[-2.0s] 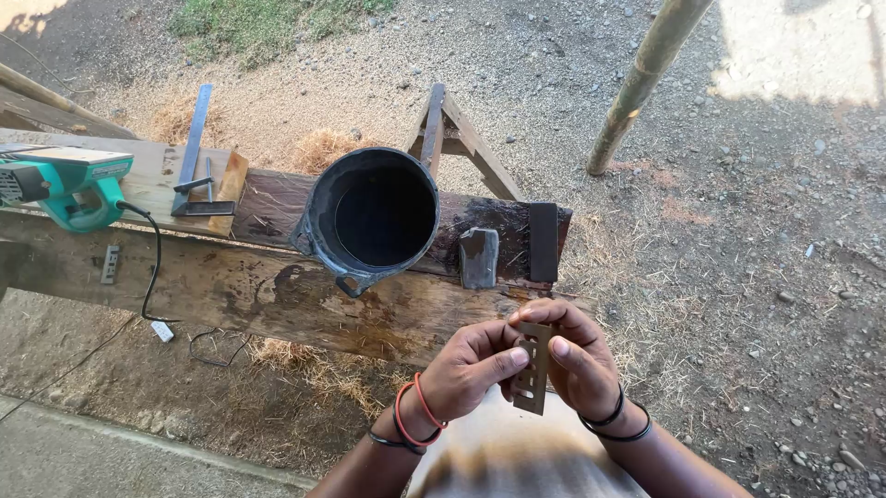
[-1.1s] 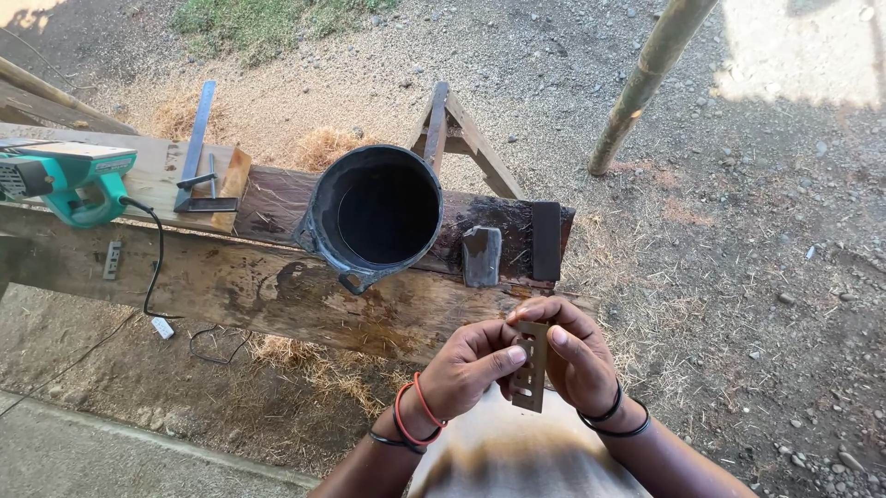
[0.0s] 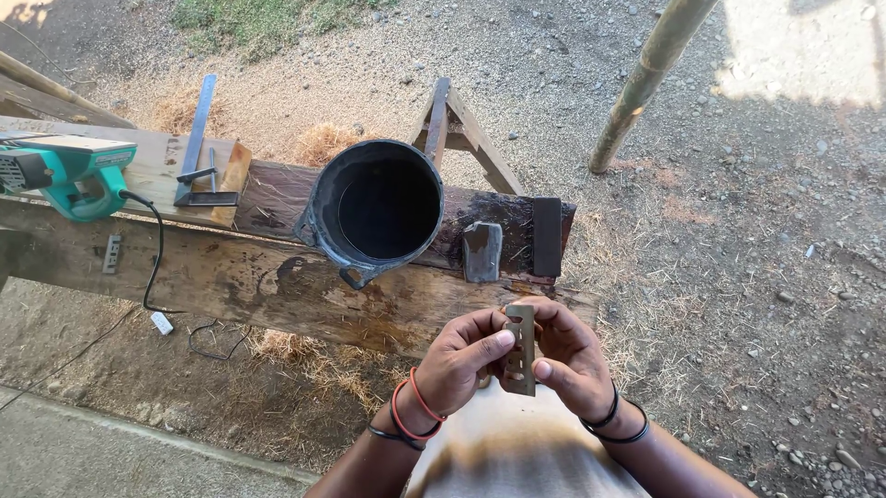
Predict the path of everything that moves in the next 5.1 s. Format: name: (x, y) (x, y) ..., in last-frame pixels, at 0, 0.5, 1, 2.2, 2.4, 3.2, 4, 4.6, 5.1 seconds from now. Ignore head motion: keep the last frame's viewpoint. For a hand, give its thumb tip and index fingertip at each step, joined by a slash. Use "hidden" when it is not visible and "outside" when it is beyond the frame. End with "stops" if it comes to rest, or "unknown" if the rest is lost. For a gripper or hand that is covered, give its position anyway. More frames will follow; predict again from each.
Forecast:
slotted metal planer blade: (519, 350) (517, 342) (496, 322) (469, 235) (518, 233) (497, 263) (489, 264) (484, 254) (489, 265)
left hand: (506, 334)/(515, 338) (501, 327)/(512, 329) (490, 327)/(482, 317) (392, 458)/(383, 463) (379, 460)/(380, 478) (388, 420)/(388, 425) (391, 395)/(392, 399) stops
right hand: (542, 365)/(518, 312) (549, 371)/(522, 298) (517, 330)/(487, 333) (462, 256)/(480, 207) (512, 253)/(538, 206) (489, 283)/(512, 253) (477, 281)/(501, 255) (474, 270)/(498, 242) (476, 285)/(501, 255)

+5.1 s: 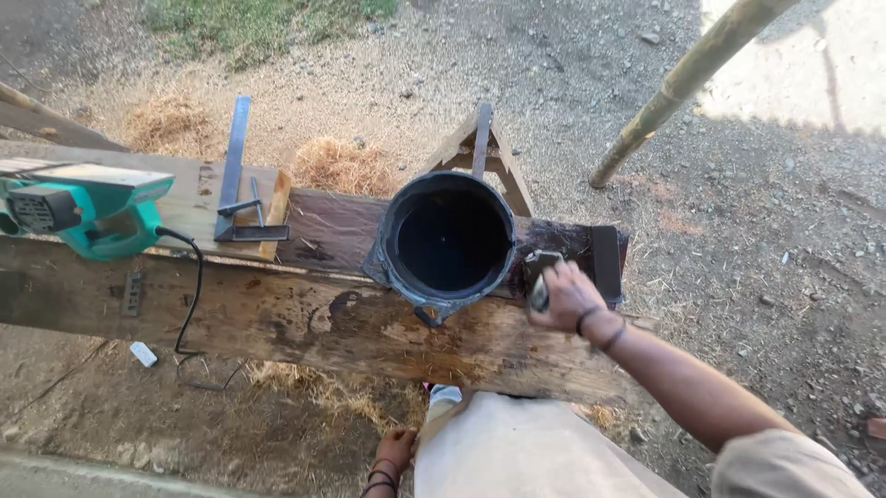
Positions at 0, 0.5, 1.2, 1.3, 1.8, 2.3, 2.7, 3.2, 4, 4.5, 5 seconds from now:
slotted metal planer blade: (540, 292) (541, 290) (541, 302) (545, 283) (547, 287) (550, 279) (537, 278) (537, 308) (542, 268) (544, 298) (559, 243)
right hand: (530, 313)/(551, 282) (533, 311)/(552, 282) (534, 324)/(556, 292) (537, 298)/(558, 275) (545, 299)/(565, 281) (542, 291)/(566, 269) (529, 298)/(550, 269) (529, 326)/(551, 298) (535, 282)/(559, 257) (539, 317)/(560, 285) (548, 258)/(583, 232)

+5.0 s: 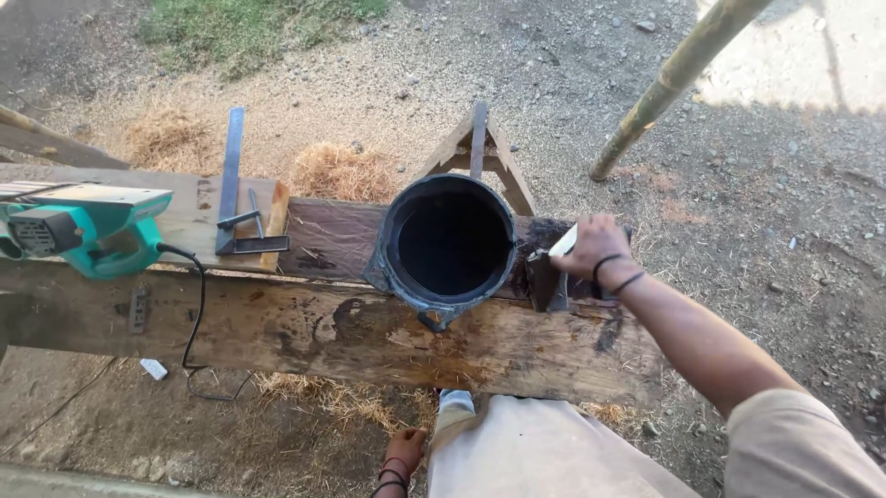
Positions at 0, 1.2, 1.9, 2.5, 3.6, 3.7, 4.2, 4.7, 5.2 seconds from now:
slotted metal planer blade: (563, 242) (556, 295) (544, 287) (541, 277) (553, 298) (555, 275) (546, 291) (544, 277) (543, 304)
right hand: (553, 258)/(587, 229) (551, 318)/(572, 279) (534, 309)/(560, 280) (534, 298)/(555, 275) (548, 307)/(571, 282) (547, 293)/(571, 265) (538, 308)/(563, 281) (534, 299)/(558, 271) (538, 318)/(556, 289)

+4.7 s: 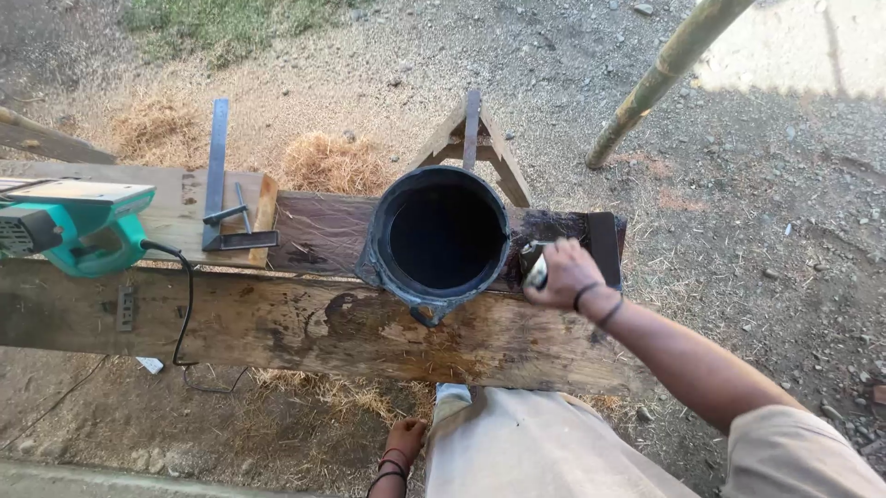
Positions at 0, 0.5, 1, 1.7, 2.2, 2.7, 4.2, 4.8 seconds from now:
slotted metal planer blade: (537, 273) (537, 300) (549, 258) (543, 259) (532, 311) (532, 264) (539, 297) (533, 307)
right hand: (527, 295)/(551, 266) (532, 314)/(550, 284) (541, 283)/(565, 253) (534, 279)/(559, 254) (527, 322)/(546, 293) (526, 286)/(547, 264) (534, 308)/(554, 278) (529, 320)/(548, 286)

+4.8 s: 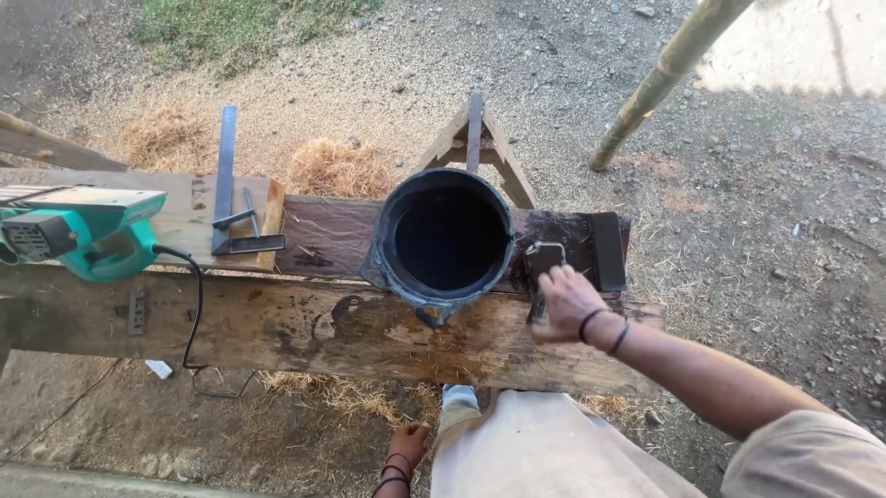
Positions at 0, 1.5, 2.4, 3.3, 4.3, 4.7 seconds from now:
slotted metal planer blade: (537, 306) (549, 247) (494, 218) (547, 270) (543, 273) (540, 290)
left hand: (429, 423)/(429, 427) (428, 425)/(428, 431) (429, 448)/(430, 460) (432, 439)/(431, 449) (434, 425)/(434, 430) (436, 419)/(435, 425)
right hand: (534, 319)/(552, 286) (540, 262)/(570, 234) (488, 242)/(506, 197) (539, 283)/(565, 258) (536, 295)/(558, 274) (535, 312)/(546, 298)

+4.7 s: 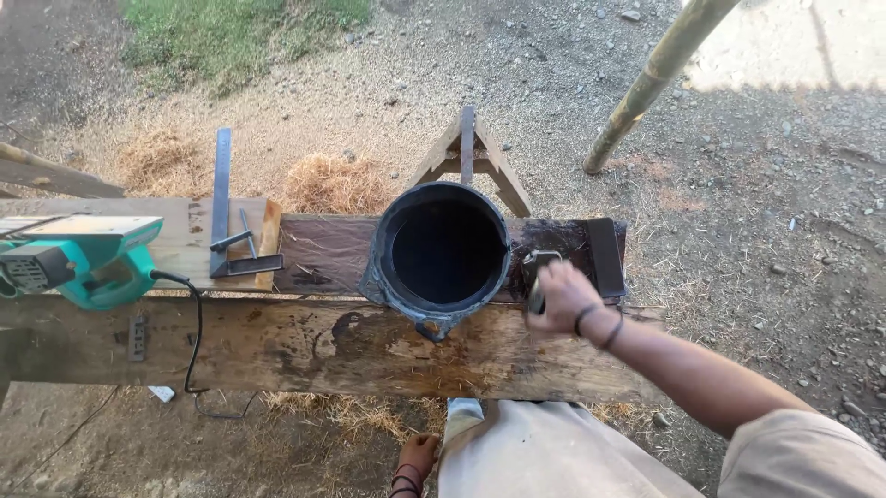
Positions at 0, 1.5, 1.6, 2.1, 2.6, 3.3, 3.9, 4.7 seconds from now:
slotted metal planer blade: (536, 297) (545, 292) (549, 252) (554, 272) (556, 284) (551, 255) (554, 272) (555, 269)
right hand: (532, 320)/(543, 305) (540, 308)/(559, 281) (543, 260)/(573, 242) (545, 249)/(575, 285) (549, 265)/(578, 295) (554, 269)/(545, 243) (557, 285)/(544, 257) (555, 284)/(546, 256)

